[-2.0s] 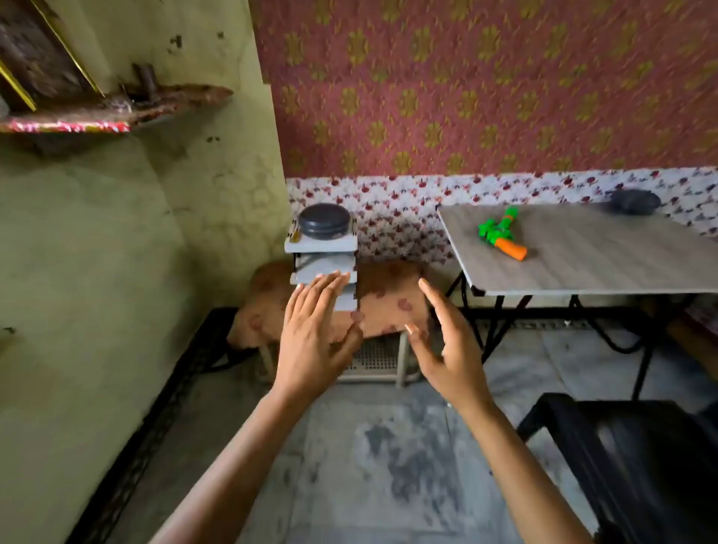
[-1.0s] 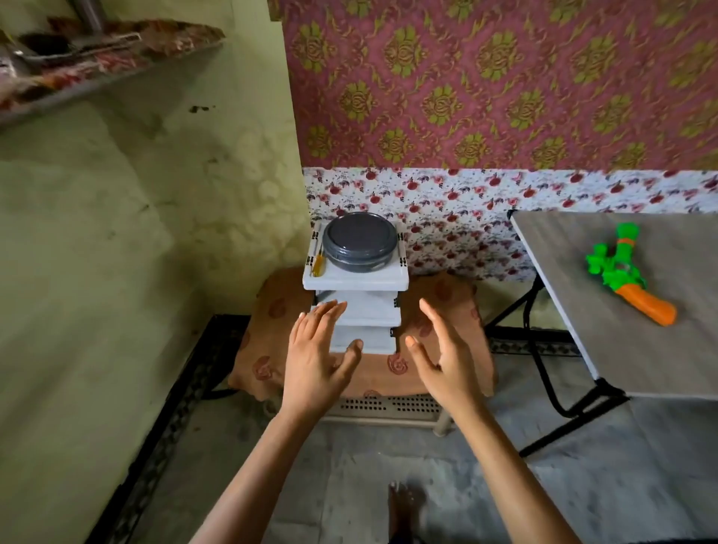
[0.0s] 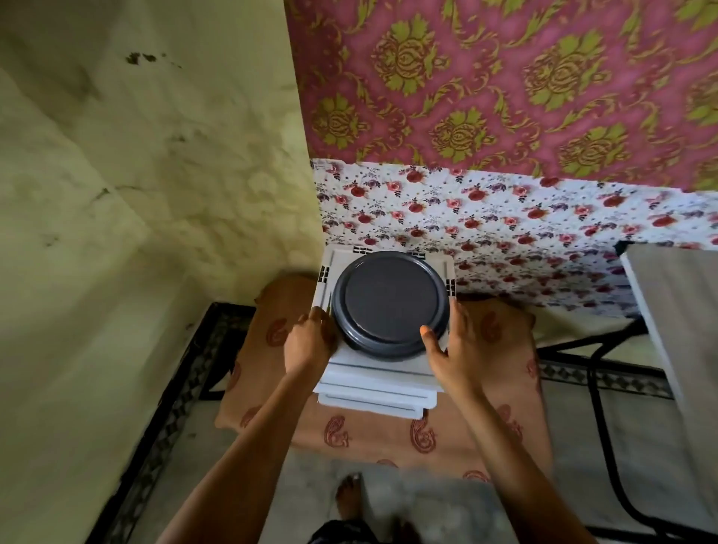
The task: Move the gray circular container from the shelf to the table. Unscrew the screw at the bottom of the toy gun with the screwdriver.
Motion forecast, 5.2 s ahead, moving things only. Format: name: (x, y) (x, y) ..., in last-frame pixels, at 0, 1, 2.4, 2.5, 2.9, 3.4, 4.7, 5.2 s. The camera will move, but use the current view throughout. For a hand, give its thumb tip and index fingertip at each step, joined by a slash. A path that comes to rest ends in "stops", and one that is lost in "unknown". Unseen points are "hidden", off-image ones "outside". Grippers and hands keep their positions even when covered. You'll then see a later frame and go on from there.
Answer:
gray round container: (390, 304) (398, 305) outside outside outside outside outside outside
yellow screwdriver: (326, 319) (324, 272) outside outside outside outside outside outside
left hand: (328, 330)/(323, 319) (350, 275)/(345, 283) outside outside outside outside outside outside
right hand: (421, 326)/(452, 295) (435, 325)/(444, 314) outside outside outside outside outside outside

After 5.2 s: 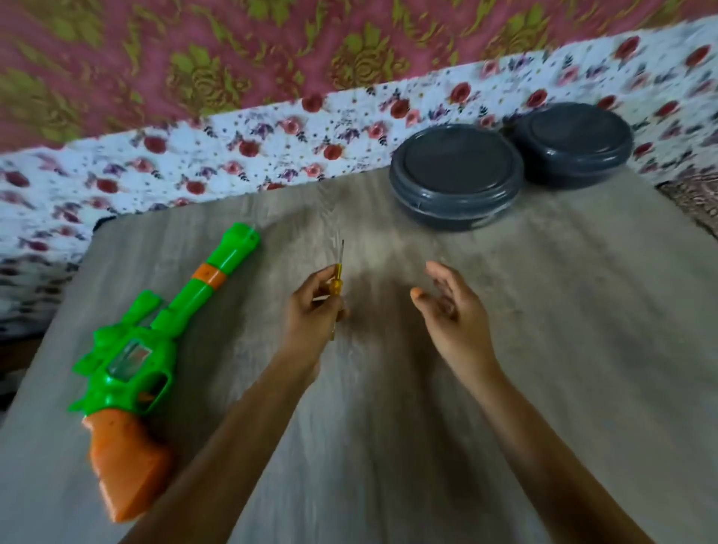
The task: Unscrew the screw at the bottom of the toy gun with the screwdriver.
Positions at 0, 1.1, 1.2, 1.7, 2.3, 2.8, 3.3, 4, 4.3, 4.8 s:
yellow screwdriver: (337, 284) (33, 538) (36, 481) (101, 379) (186, 481) (270, 463) (260, 436) (237, 518) outside outside
green and orange toy gun: (140, 353) (140, 353) (140, 353) (163, 342) (277, 441) (379, 408) (360, 382) (379, 361) (385, 362) (384, 369)
left hand: (336, 297)/(342, 266) (84, 505)/outside (78, 457)/(61, 504) (163, 373)/(116, 369) (273, 490)/(211, 474) (371, 486)/(303, 451) (329, 449)/(284, 411) (249, 513)/(188, 529) outside outside
right hand: (411, 291)/(422, 263) (256, 538)/(269, 467) (232, 491)/(243, 434) (209, 436)/(225, 375) (310, 493)/(311, 466) (359, 467)/(338, 447) (341, 478)/(325, 458) (344, 448)/(338, 430) (347, 446)/(341, 439) (354, 472)/(343, 433)

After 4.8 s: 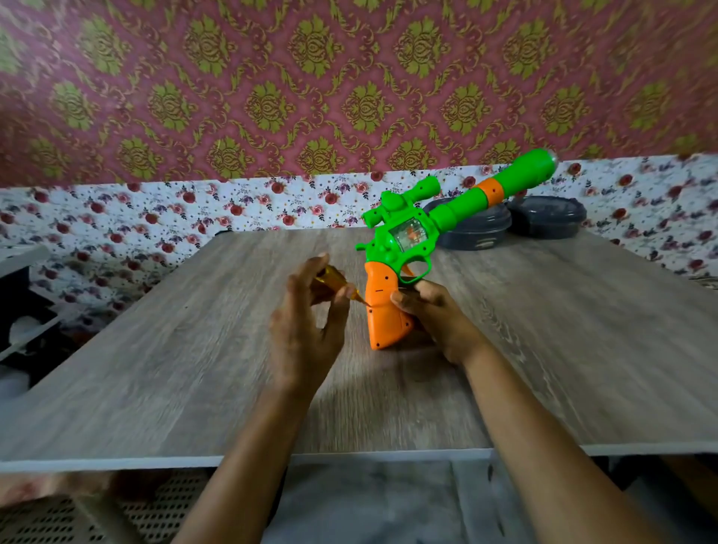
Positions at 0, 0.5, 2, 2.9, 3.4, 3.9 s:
yellow screwdriver: (339, 285) (348, 289) (354, 289) (365, 287) (357, 296) (358, 286)
left hand: (351, 283)/(321, 255) (356, 289)/(333, 261) (340, 284)/(336, 271) (356, 292)/(357, 267) (369, 292)/(338, 293) (342, 282)/(345, 251)

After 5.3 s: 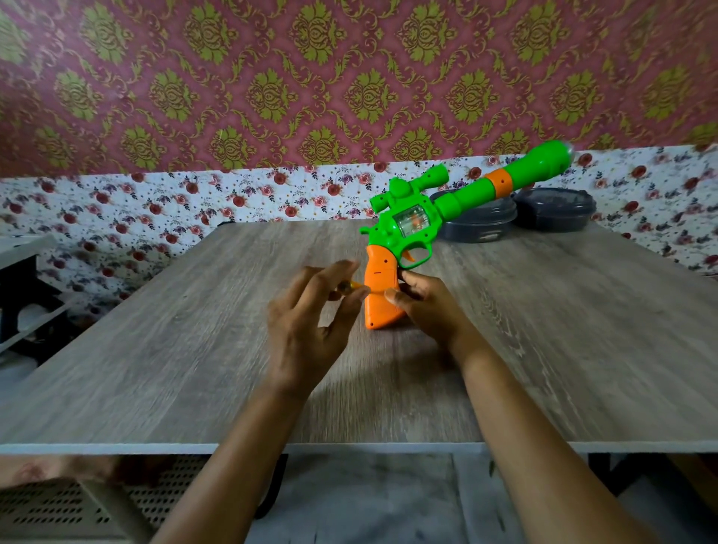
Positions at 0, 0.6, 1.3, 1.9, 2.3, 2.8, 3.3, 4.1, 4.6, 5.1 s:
yellow screwdriver: (351, 286) (359, 279) (352, 274) (341, 280) (350, 275) (343, 283) (344, 282) (346, 283) (338, 271) (338, 277)
left hand: (360, 283)/(351, 261) (354, 281)/(356, 253) (339, 271)/(339, 238) (344, 268)/(335, 248) (334, 274)/(338, 237) (349, 273)/(320, 262) (342, 270)/(319, 272) (351, 275)/(329, 267) (315, 262)/(319, 236) (349, 275)/(317, 260)

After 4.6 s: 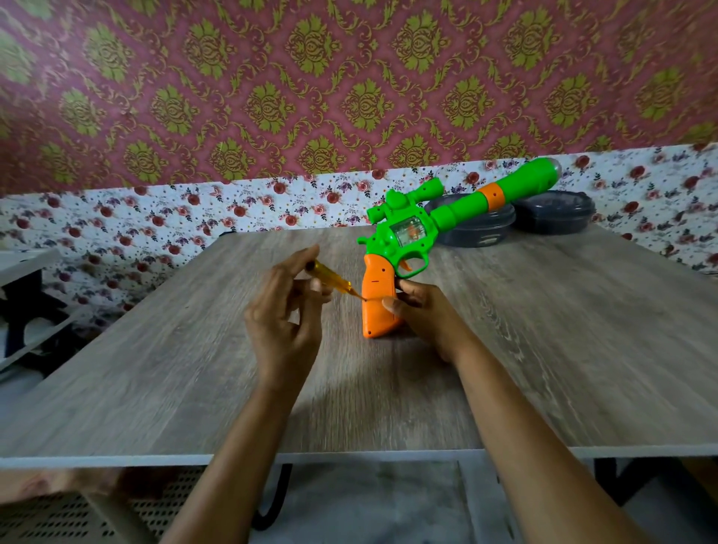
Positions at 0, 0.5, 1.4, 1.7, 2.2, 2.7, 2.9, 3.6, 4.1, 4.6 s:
yellow screwdriver: (334, 279) (334, 286) (333, 293) (337, 290) (334, 293) (342, 283) (339, 289) (338, 281) (333, 294) (341, 284)
left hand: (311, 272)/(315, 246) (345, 284)/(313, 269) (347, 284)/(327, 266) (317, 291)/(336, 268) (343, 284)/(309, 281) (333, 280)/(327, 243) (344, 285)/(329, 276) (319, 277)/(326, 249) (345, 281)/(313, 271) (337, 280)/(323, 263)

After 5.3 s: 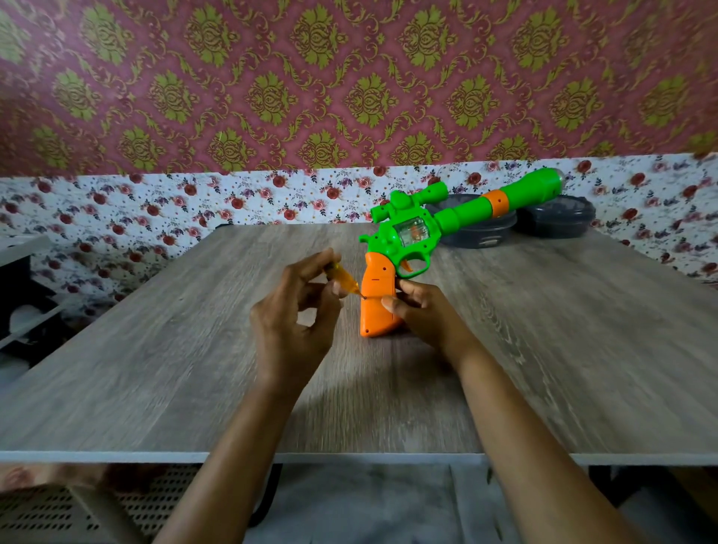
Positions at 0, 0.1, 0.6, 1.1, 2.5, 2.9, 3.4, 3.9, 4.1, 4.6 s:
yellow screwdriver: (344, 279) (342, 281) (344, 277) (336, 285) (336, 294) (338, 285) (340, 289) (325, 286) (308, 275) (320, 271)
left hand: (335, 277)/(328, 250) (343, 280)/(326, 264) (329, 276)/(328, 245) (344, 277)/(323, 259) (347, 280)/(318, 292) (345, 275)/(337, 256) (352, 280)/(331, 270) (335, 272)/(311, 260) (321, 268)/(302, 255) (324, 272)/(310, 248)

